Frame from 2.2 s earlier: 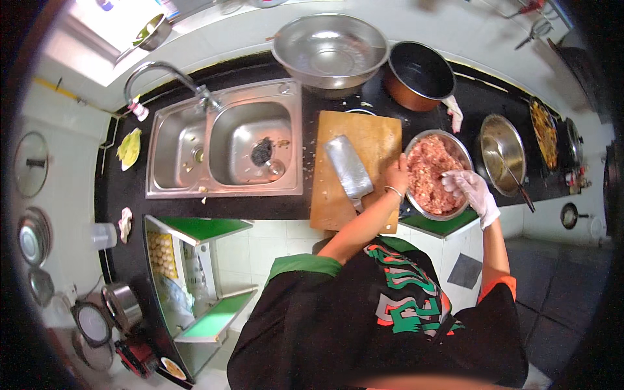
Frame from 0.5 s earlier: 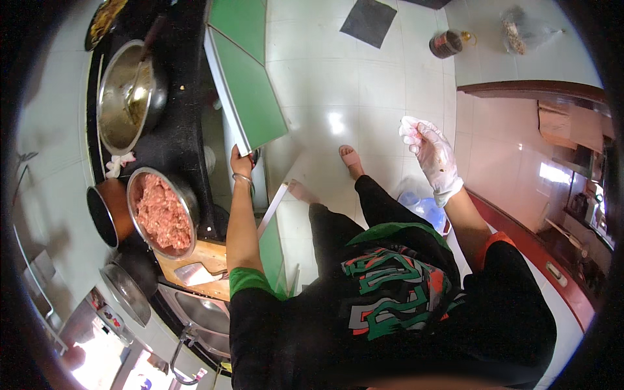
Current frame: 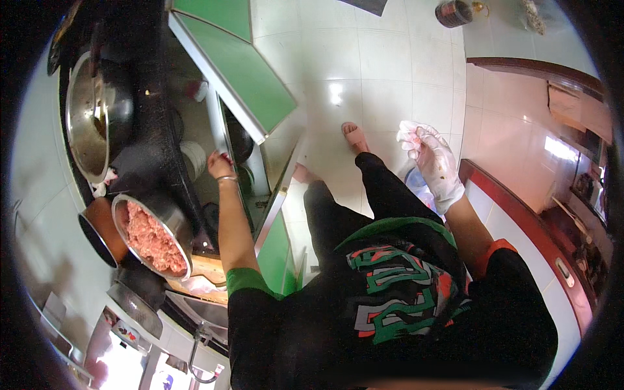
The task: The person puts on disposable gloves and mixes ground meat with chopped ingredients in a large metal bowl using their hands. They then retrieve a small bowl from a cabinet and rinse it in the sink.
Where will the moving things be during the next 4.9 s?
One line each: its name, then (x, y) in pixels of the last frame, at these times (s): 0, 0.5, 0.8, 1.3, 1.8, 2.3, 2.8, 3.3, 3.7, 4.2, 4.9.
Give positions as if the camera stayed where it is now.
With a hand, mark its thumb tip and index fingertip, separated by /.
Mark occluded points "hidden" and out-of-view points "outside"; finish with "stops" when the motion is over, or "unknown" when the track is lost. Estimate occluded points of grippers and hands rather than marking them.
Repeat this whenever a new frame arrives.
small white floral bowl: hidden hidden hidden hidden (208, 125) (220, 180) (229, 325) (245, 357) (250, 364) (232, 362) (231, 357)
left hand: (215, 151)/(217, 149) (184, 141)/(189, 138) (176, 129)/(180, 126) (185, 107)/(188, 105) (210, 134)/(213, 132) (240, 189)/(244, 194) (259, 324)/(250, 319) (264, 355)/(253, 350) (265, 360)/(262, 358) (241, 356)/(240, 354) (238, 353)/(238, 351)
right hand: (422, 131)/(408, 126) (419, 130)/(413, 128) (426, 134)/(419, 134) (415, 132)/(406, 132) (408, 121)/(394, 121) (410, 102)/(387, 100) (251, 260)/(246, 251) (225, 346)/(231, 342) (219, 346)/(221, 335) (206, 334)/(204, 329) (210, 331)/(210, 326)

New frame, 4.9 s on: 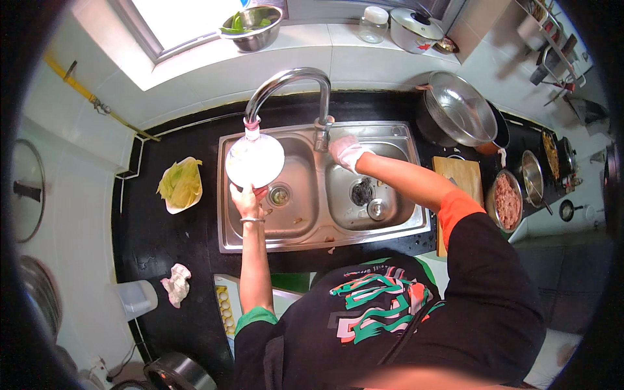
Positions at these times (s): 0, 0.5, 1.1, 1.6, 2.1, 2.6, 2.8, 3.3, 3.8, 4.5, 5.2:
small white floral bowl: (254, 162) (259, 179) (448, 196) (495, 173) (499, 152) (497, 160) (482, 168) (452, 177) (474, 180) stops
left hand: (249, 178)/(243, 176) (248, 205)/(242, 198) (426, 214)/(423, 196) (479, 181)/(478, 174) (490, 157)/(484, 151) (486, 159)/(487, 159) (472, 169)/(468, 162) (441, 179)/(438, 175) (497, 145)/(491, 140) (523, 10)/(516, 2) outside
right hand: (335, 153)/(338, 154) (345, 149)/(350, 147) (496, 237)/(488, 237) (505, 226)/(500, 224) (506, 222)/(504, 221) (504, 222)/(503, 221) (505, 225)/(503, 224) (498, 222)/(497, 220) stops

